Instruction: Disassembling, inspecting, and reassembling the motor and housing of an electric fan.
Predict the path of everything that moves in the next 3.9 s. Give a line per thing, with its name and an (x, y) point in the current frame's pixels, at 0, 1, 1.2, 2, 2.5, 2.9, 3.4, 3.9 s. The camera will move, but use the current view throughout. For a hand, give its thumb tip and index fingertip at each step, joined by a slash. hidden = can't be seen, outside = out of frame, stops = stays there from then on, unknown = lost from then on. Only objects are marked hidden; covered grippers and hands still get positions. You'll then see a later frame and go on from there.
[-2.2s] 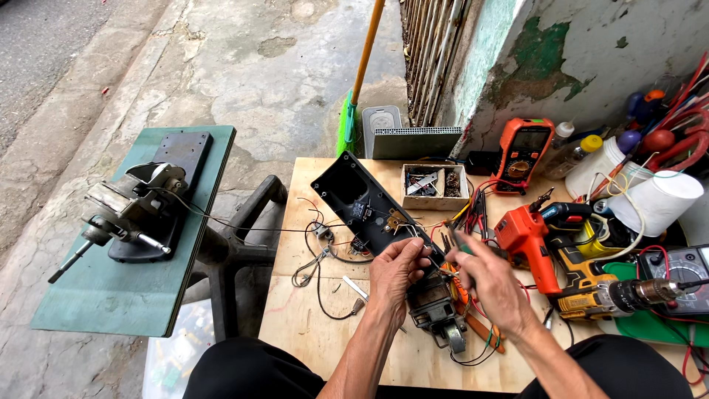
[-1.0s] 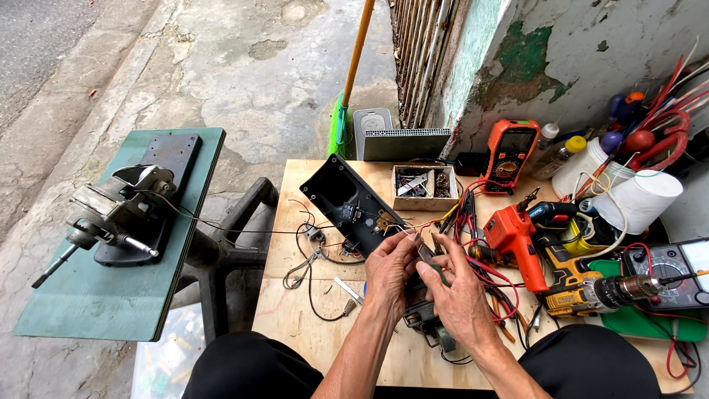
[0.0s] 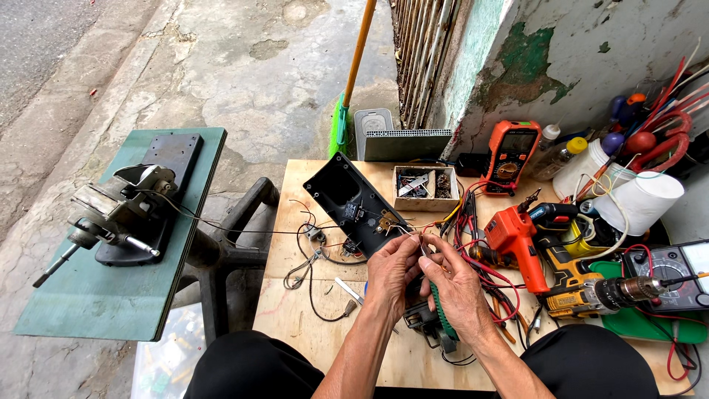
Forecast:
black plastic fan base housing: (359, 208) (359, 208) (359, 208) (359, 208) (386, 197) (380, 196) (372, 201) (371, 201)
green-handled pliers: (435, 286) (467, 243) (472, 264) (488, 253) hidden hidden hidden hidden
right hand: (421, 261)/(420, 236) (458, 236)/(459, 215) (471, 239)/(466, 235) (478, 269)/(476, 267) (453, 243)/(448, 231) (423, 247)/(425, 243) (429, 252)/(430, 256) (443, 249)/(438, 237)

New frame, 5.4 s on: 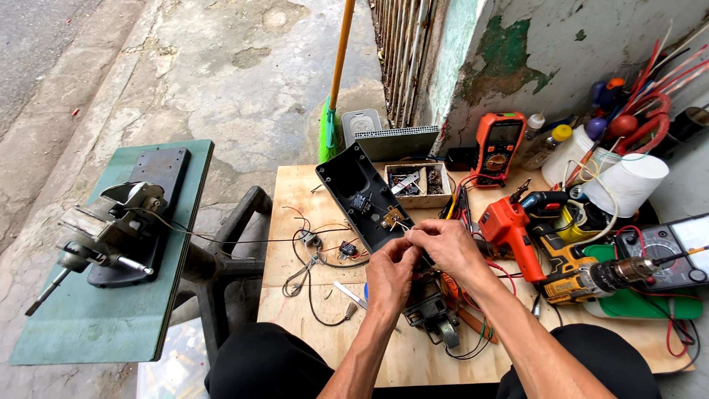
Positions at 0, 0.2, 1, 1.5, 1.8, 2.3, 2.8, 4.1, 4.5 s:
black plastic fan base housing: (366, 201) (365, 201) (384, 211) stops
left hand: (419, 245)/(418, 241) (408, 251)/(409, 245) (386, 267)/(372, 260) (398, 267)/(381, 259) (389, 275)/(377, 263) (391, 281)/(381, 268) (388, 283)/(382, 259) (387, 283)/(397, 259) (387, 283)/(397, 258)
right hand: (408, 236)/(407, 237) (410, 233)/(408, 237) (409, 244)/(409, 249) (413, 246)/(415, 241) (409, 241)/(400, 234) (414, 250)/(412, 251) (409, 250)/(407, 250) stops

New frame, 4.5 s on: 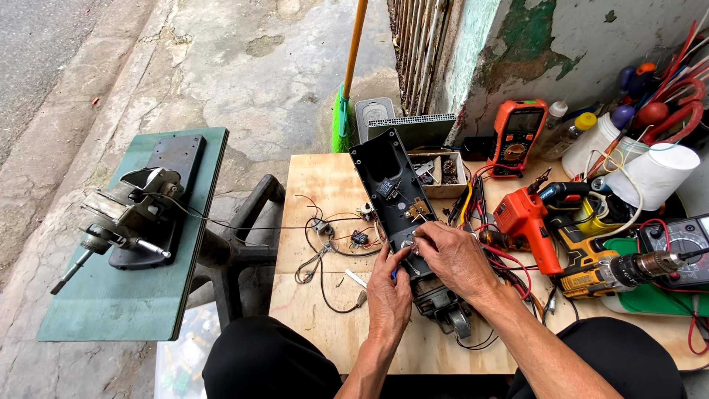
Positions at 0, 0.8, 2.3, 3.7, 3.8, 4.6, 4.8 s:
left hand: (399, 273)/(409, 248) (399, 272)/(409, 249) (411, 256)/(407, 241) (418, 254)/(413, 252) (417, 253)/(412, 251) (404, 256)/(402, 254) (409, 257)/(405, 250)

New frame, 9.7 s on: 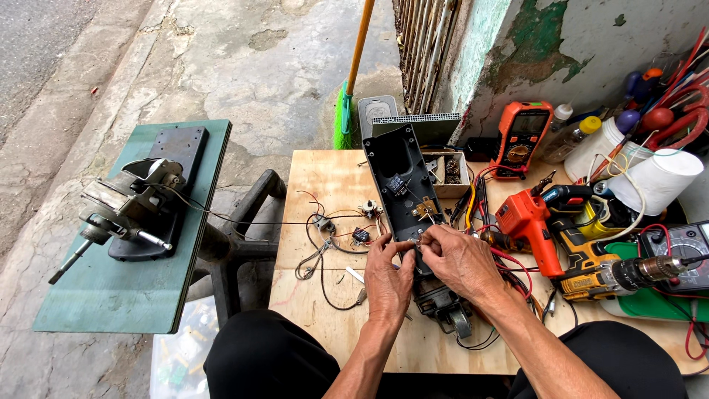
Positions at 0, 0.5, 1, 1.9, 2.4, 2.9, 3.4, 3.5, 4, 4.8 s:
black plastic fan base housing: (405, 201) (408, 200) (407, 200) (407, 199) (408, 198) (407, 198) (407, 199) (407, 199) (406, 200) (415, 188)
left hand: (411, 252)/(413, 244) (413, 253)/(416, 244) (416, 255)/(415, 248) (414, 259)/(417, 247) (412, 260)/(419, 249) (413, 260)/(417, 249) (412, 261)/(417, 249) (413, 261)/(418, 249) (406, 252)/(401, 240) (419, 252)/(394, 227)
right hand: (424, 247)/(428, 247) (425, 248)/(430, 250) (426, 248)/(430, 250) (424, 246)/(428, 243) (426, 246)/(429, 244) (426, 247)/(428, 245) (423, 248)/(424, 245) (423, 248)/(424, 245) (422, 243)/(432, 248) (417, 221)/(452, 192)

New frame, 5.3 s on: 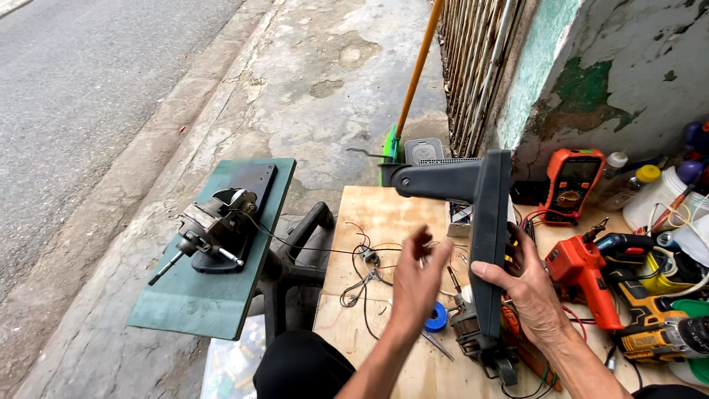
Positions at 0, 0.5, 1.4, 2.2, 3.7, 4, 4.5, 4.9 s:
black plastic fan base housing: (487, 233) (483, 231) (471, 188) (409, 161) (446, 240) stops
white power cord: hidden hidden hidden (502, 279) (510, 283) (489, 290) (449, 297) (427, 261)
left hand: (447, 240)/(423, 224) (414, 214)/(417, 210) (411, 197)/(409, 195) (361, 189)/(346, 183) (397, 261)/(396, 262) (427, 253)/(428, 245) (438, 271)/(430, 238) (441, 277)/(405, 234)
right hand: (480, 265)/(503, 223) (484, 271)/(500, 226) (509, 253)/(540, 217) (508, 292)/(505, 287) (525, 293)/(521, 307) (511, 302)/(510, 319) (462, 301)/(440, 272) (433, 293)/(421, 299)

